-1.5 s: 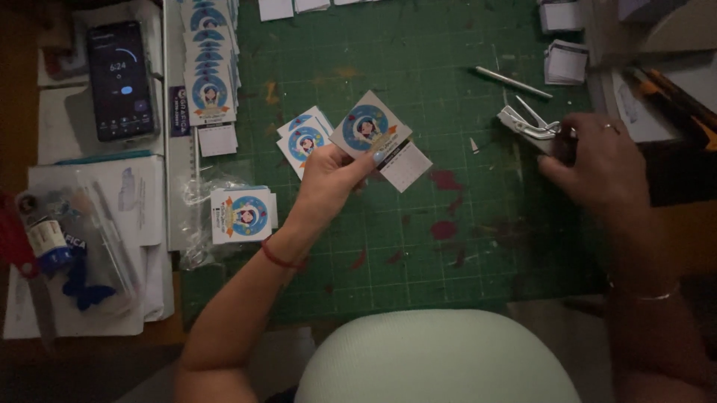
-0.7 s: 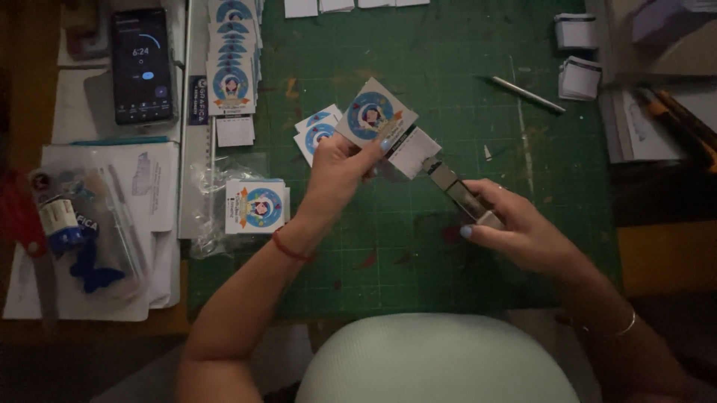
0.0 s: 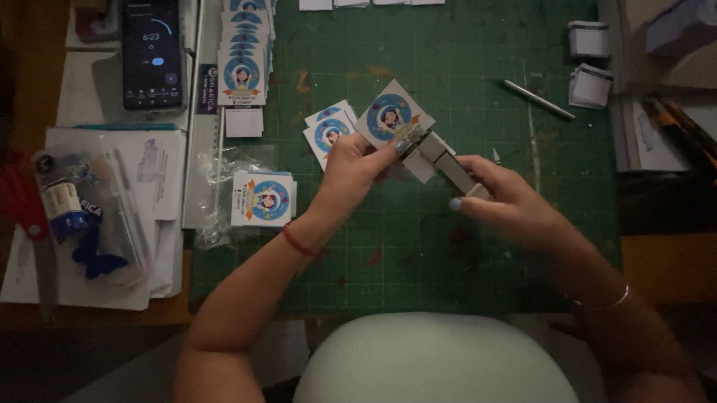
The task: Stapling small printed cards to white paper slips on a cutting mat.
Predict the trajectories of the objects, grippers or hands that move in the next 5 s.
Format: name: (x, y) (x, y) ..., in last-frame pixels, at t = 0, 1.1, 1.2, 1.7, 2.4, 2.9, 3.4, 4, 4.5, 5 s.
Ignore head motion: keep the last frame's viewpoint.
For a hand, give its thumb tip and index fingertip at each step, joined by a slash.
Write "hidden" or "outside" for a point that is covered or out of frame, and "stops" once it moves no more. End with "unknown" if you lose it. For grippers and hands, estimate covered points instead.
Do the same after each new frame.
metal plier stapler: (450, 168) (441, 163) (440, 163) (447, 164) (440, 167) (440, 175) (483, 137) (490, 127) (483, 140) (480, 141)
printed card with white slip: (401, 127) (393, 124) (394, 124) (400, 118) (393, 125) (405, 133) (450, 81) (405, 75) (240, 16) (236, 93)
left hand: (405, 144)/(403, 154) (403, 145)/(401, 151) (400, 144)/(399, 152) (409, 140)/(402, 163) (441, 131)/(448, 143) (410, 116)/(459, 135) (444, 108)/(442, 103) (410, 98)/(400, 84) (252, 38)/(221, 4) (228, 105)/(211, 78)
right hand: (458, 203)/(442, 168) (451, 203)/(446, 164) (448, 199)/(445, 170) (439, 195)/(445, 190) (440, 208)/(437, 189) (420, 208)/(420, 187) (461, 172)/(472, 157) (481, 160)/(482, 140) (476, 169)/(485, 132) (469, 169)/(484, 134)

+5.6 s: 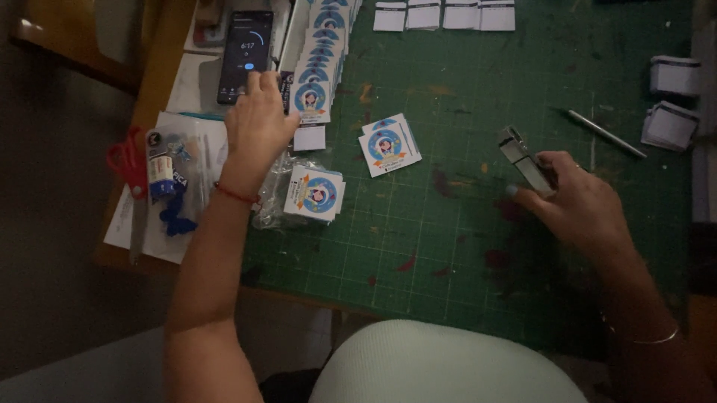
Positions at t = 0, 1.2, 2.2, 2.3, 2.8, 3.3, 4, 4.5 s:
metal plier stapler: (527, 165) (577, 167) (585, 186) stops
left hand: (298, 113)/(275, 79) (396, 162)/(412, 109) (389, 182)/(406, 125) (389, 181)/(406, 125) (389, 176)/(405, 123) stops
right hand: (514, 195)/(537, 163) (566, 193)/(603, 161) outside outside (546, 1)/outside (545, 5)/outside (546, 5)/outside (548, 6)/outside

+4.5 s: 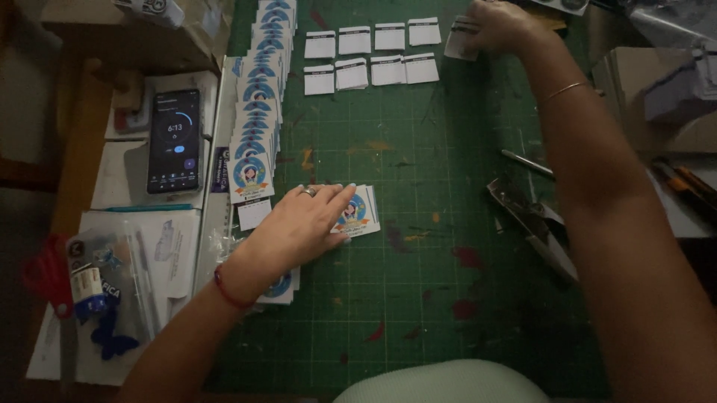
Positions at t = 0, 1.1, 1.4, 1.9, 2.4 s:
small stack of white paper slips: (462, 38) (441, 242) (437, 243) stops
left hand: (346, 238)/(354, 186) (426, 255)/(428, 249) (417, 254)/(420, 245) stops
right hand: (468, 50)/(468, 20) (453, 258)/(449, 241) (464, 260)/(453, 235) (458, 257)/(442, 239) (451, 255)/(441, 245)

